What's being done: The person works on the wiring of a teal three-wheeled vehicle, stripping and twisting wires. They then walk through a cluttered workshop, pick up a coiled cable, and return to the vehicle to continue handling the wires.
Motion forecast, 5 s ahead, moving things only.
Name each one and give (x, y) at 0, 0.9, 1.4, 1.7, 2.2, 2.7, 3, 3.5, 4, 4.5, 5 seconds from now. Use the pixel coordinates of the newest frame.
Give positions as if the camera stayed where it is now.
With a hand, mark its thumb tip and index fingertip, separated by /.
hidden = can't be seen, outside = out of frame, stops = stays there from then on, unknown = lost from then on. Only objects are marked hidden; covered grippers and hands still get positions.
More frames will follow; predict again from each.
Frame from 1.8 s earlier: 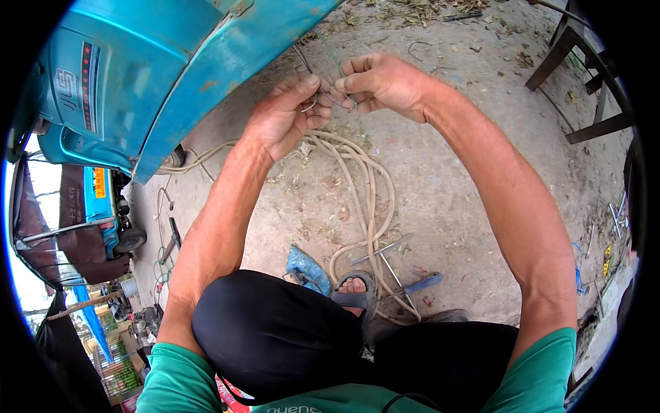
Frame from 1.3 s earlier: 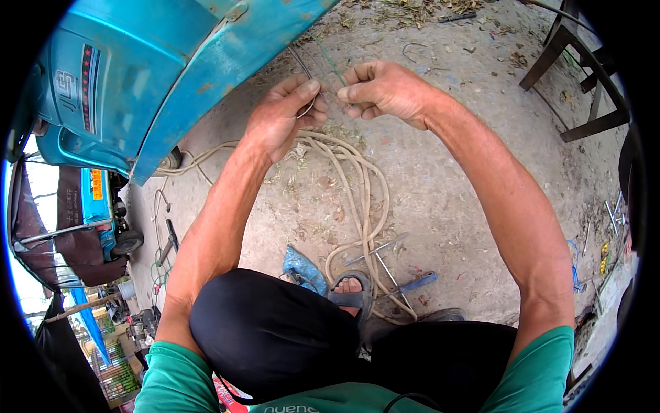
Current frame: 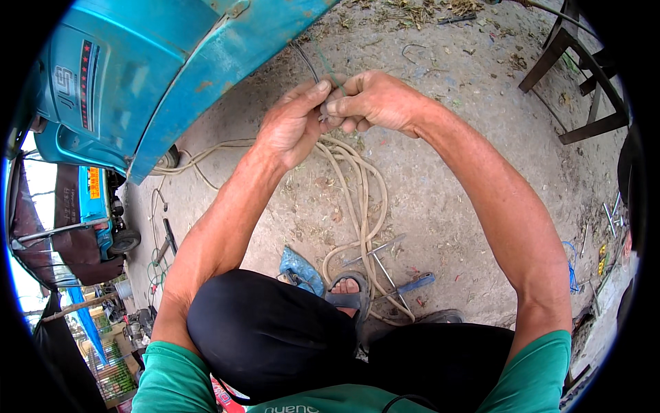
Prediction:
bunch of thin green and dark wires: (322, 83) (313, 81) (330, 77) (317, 81) (319, 83) (318, 83) (318, 81) (317, 81) (313, 83) (311, 84) (306, 92)
left hand: (324, 83)/(340, 85) (329, 94)/(336, 104) (329, 138)/(329, 132) (300, 75)/(308, 72) (290, 77)/(315, 79) (299, 80)/(313, 84) (307, 79)/(311, 84) (302, 80)/(310, 84) (302, 81)/(307, 85) (298, 77)/(314, 77) (305, 87)/(323, 100)
right hand: (327, 109)/(335, 117) (313, 77)/(324, 88) (327, 81)/(331, 81) (324, 100)/(328, 99) (331, 97)/(331, 96) (330, 99)/(334, 98) (331, 98)/(335, 100) (332, 101)/(334, 95) (333, 98)/(341, 88) (330, 95)/(343, 109) (335, 97)/(349, 104)

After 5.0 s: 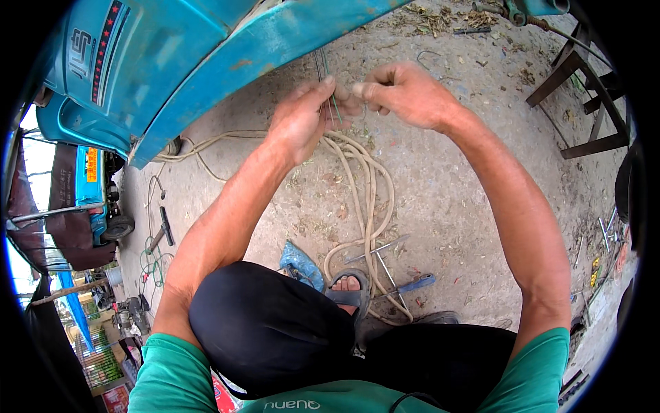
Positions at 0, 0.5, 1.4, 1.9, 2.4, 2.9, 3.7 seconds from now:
bunch of thin green and dark wires: (329, 87) (331, 86) (331, 77) (340, 80) (341, 75) (337, 79) hidden
left hand: (329, 82)/(345, 96) (339, 99)/(350, 118) (290, 81)/(308, 88) (331, 94)/(339, 98) (341, 104)/(343, 111) (330, 74)/(341, 76) (336, 99)/(339, 105)
right hand: (359, 94)/(370, 103) (352, 91)/(330, 73) (353, 74)/(346, 64) (352, 82)/(342, 69) (338, 81)/(347, 84) (337, 89)/(342, 101) (379, 116)/(383, 122)

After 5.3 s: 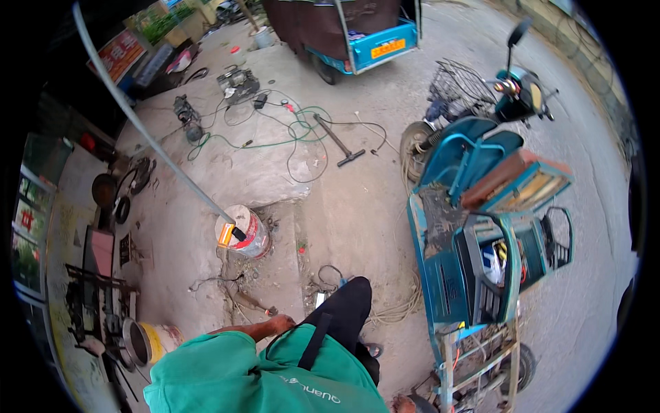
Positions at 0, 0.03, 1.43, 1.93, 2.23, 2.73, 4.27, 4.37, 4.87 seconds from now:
left hand: (294, 327)/(296, 325) (293, 326)/(295, 324) (235, 175)/(239, 179) (199, 170)/(203, 174) (180, 165)/(183, 167) (152, 175)/(155, 178) (132, 133)/(134, 134) (129, 126)/(131, 127) (126, 122)/(127, 122)
right hand: (399, 394)/(397, 391) (402, 390)/(400, 388) (338, 110)/(340, 112) (271, 95)/(272, 97) (242, 91)/(241, 87) (204, 94)/(205, 96) (146, 91)/(148, 92) (150, 89)/(151, 90) (156, 74)/(158, 74)

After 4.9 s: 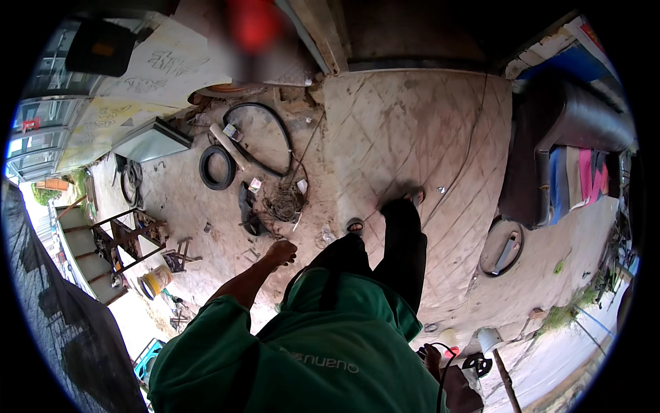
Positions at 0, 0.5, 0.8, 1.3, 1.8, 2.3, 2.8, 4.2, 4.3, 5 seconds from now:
coiled dark cable with white connectors: (286, 201) (286, 201) (286, 201) (286, 201) (286, 201) (286, 201) (286, 201) (271, 218) (266, 223) (270, 232)
left hand: (296, 249)/(295, 254) (336, 197)/(337, 203) (341, 181)/(342, 189) (404, 190)/(404, 198) (417, 247)/(420, 248) (353, 297)/(359, 293) (327, 303)/(334, 298) (282, 206)/(285, 202) stops
right hand: (427, 346)/(424, 345) (535, 203)/(531, 201) (534, 165)/(529, 167) (544, 106)/(546, 112) (502, 51)/(498, 52) (417, 105)/(422, 111) (275, 140)/(281, 141) (295, 184)/(301, 184) (283, 195)/(289, 197) (283, 203)/(286, 200)

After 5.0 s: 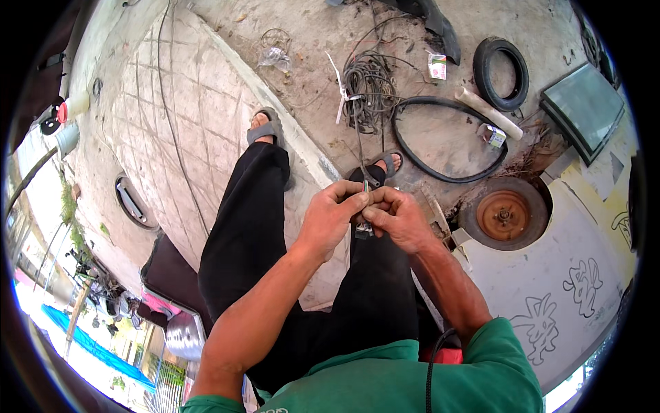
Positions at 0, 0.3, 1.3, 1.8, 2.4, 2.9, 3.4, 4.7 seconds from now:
coiled dark cable with white connectors: (367, 88) (360, 89) (292, 104) (291, 98) (297, 95) (297, 95) (353, 93) hidden
left hand: (364, 193)/(369, 192) (357, 190)/(364, 193) (342, 182)/(348, 188) (339, 183)/(344, 184) (340, 181)/(344, 179) (355, 190)/(358, 184) (339, 183)/(347, 176) (297, 330)/(303, 326)
right hand: (366, 210)/(364, 207) (367, 211)/(364, 212) (359, 204)/(363, 201) (376, 183)/(367, 186) (385, 175)/(380, 161) (403, 182)/(401, 171) (514, 212)/(509, 203) unknown

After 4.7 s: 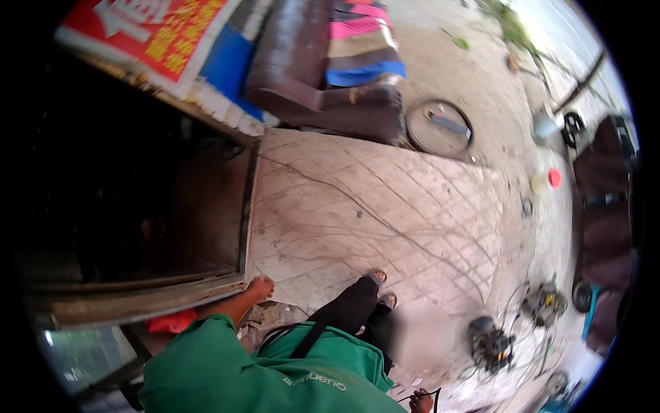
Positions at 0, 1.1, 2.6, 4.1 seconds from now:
left hand: (273, 284)/(272, 286) (218, 259)/(222, 261) (94, 13)/(99, 10) (153, 161)/(152, 161)
right hand: (428, 397)/(421, 394) (366, 167)/(368, 177) (90, 44)/(106, 30) (95, 32)/(110, 19)

